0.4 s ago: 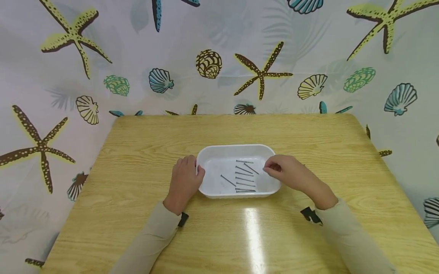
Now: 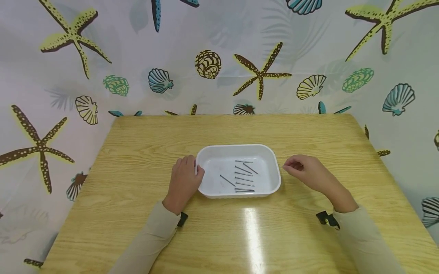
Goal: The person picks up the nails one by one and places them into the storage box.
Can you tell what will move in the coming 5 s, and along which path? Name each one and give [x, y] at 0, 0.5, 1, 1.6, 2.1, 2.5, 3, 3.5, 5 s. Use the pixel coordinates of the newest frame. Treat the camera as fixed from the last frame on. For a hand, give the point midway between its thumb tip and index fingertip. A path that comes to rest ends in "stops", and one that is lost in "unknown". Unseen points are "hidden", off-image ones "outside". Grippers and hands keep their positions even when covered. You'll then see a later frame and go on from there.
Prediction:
thin metal nail: [307, 172] [307, 172] [307, 172] [306, 170] [305, 170] [307, 171] [309, 172] [303, 171] [255, 166]
right hand: [282, 166] [305, 165] [306, 170] [304, 171] [303, 171] [306, 174] [306, 175] [301, 172] [256, 168]

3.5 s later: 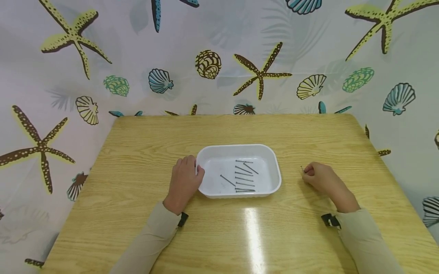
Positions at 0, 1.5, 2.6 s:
thin metal nail: [303, 171] [255, 166] [220, 180]
right hand: [301, 172] [256, 168] [225, 180]

